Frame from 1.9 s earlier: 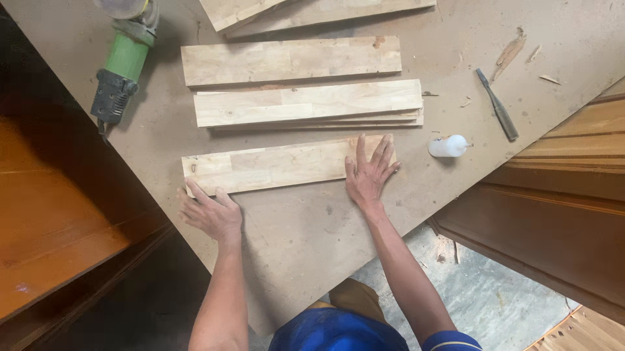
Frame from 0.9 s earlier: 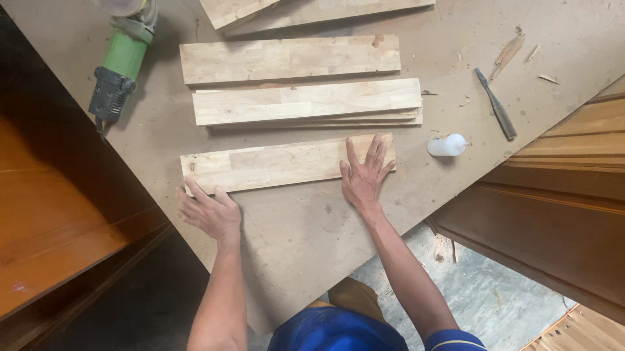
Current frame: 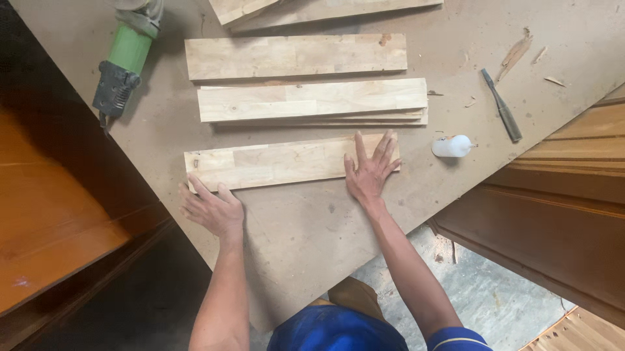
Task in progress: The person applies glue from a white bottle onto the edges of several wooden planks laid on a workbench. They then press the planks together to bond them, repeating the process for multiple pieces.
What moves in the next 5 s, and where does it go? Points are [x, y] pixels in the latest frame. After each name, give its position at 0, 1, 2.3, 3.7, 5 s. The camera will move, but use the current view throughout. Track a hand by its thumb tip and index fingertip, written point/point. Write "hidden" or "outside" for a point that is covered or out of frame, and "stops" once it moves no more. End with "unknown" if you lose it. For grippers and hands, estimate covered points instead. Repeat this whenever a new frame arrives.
white glue bottle: [452, 147] [452, 147] [452, 147] [419, 158] [375, 156]
right hand: [346, 156]/[356, 135] [353, 155]/[363, 134] [344, 158]/[351, 139] [401, 164]/[431, 154] [362, 164]/[379, 149]

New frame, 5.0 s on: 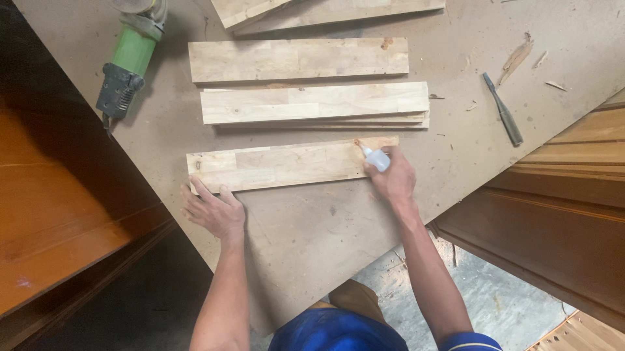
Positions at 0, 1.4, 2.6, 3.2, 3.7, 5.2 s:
white glue bottle: [377, 159] [461, 157] stops
wooden plank with reddish knot: [298, 59] [298, 59] [294, 64] [295, 70] [300, 76] [292, 88]
left hand: [223, 188]/[191, 177] [217, 188]/[185, 181] [355, 69]/[357, 34] [349, 63]/[340, 43] [348, 72]/[336, 46] [341, 75]/[335, 42]
right hand: [364, 166]/[382, 151] [393, 179]/[398, 180] [390, 174]/[397, 175] [390, 175]/[401, 173] outside outside

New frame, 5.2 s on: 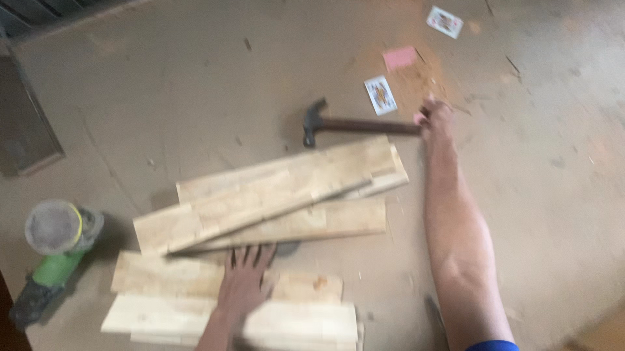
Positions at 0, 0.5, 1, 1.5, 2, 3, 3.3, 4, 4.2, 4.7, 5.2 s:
left hand: [275, 278]/[273, 244] [241, 290]/[230, 269] outside outside outside outside outside stops
right hand: [428, 98]/[426, 103] [347, 227]/[340, 237] [297, 342]/[299, 342] outside outside outside outside outside outside/[290, 350] outside outside

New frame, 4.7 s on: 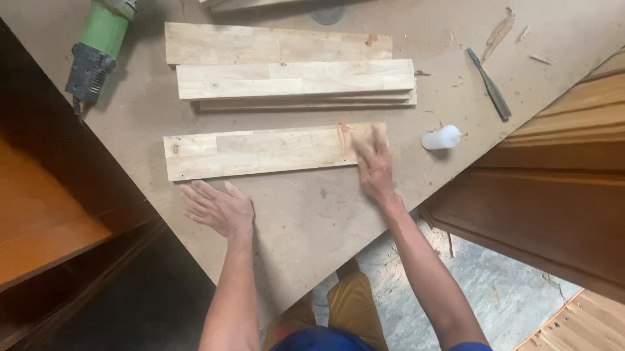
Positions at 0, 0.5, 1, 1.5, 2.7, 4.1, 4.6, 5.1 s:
pair of light wooden planks: outside outside outside outside outside outside [363, 6] outside
left hand: [228, 185]/[197, 184] [227, 185]/[196, 184] [229, 185]/[198, 183] [229, 185]/[197, 183] [231, 184]/[199, 180] [271, 39]/outside [292, 70]/[293, 29] [224, 45]/outside
right hand: [362, 153]/[350, 139] [356, 157]/[346, 137] [357, 168]/[351, 145] [353, 176]/[336, 149] [369, 175]/[392, 159] [368, 183]/[391, 171] stops

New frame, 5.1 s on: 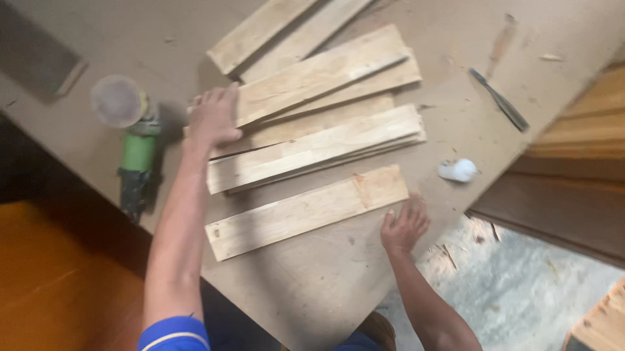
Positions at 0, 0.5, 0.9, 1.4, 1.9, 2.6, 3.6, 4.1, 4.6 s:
wooden plank with small dark knot: [310, 212] [310, 212] [310, 212] [310, 212] [310, 212] [310, 212] [310, 212] [333, 223] [330, 237]
wooden plank with reddish knot: [298, 128] [298, 128] [298, 128] [319, 143] [328, 158] [328, 158] hidden hidden hidden
stack of pale wooden planks: [316, 150] [316, 150] [316, 150] [327, 167] [339, 182] stops
pair of light wooden planks: [308, 83] [293, 106] [293, 112] [295, 137] [304, 161] stops
left hand: [237, 135]/[236, 85] [204, 156]/[213, 109] [282, 116]/[260, 113] [288, 142]/[270, 136] [275, 155]/[275, 166] [264, 127]/[262, 132] [247, 149]/[249, 154] [310, 242]/[308, 245] [312, 252]/[311, 252]
right hand: [392, 213]/[410, 198] [389, 212]/[410, 195] [393, 213]/[413, 198] [392, 213]/[413, 195] [392, 212]/[413, 195] [393, 213]/[413, 195] [388, 214]/[409, 196] [403, 194]/[412, 180] [405, 221]/[421, 207]

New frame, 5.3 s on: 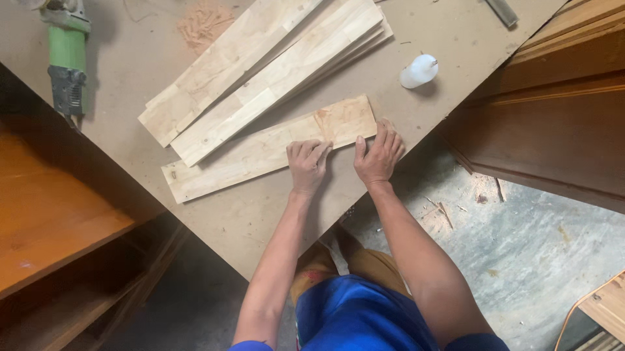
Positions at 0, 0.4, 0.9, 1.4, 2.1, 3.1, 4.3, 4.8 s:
left hand: [330, 146]/[330, 143] [328, 157]/[329, 143] [331, 158]/[321, 135] [338, 160]/[330, 132] [342, 164]/[339, 141] [335, 160]/[331, 140] [331, 146]/[321, 144] [333, 142]/[319, 141]

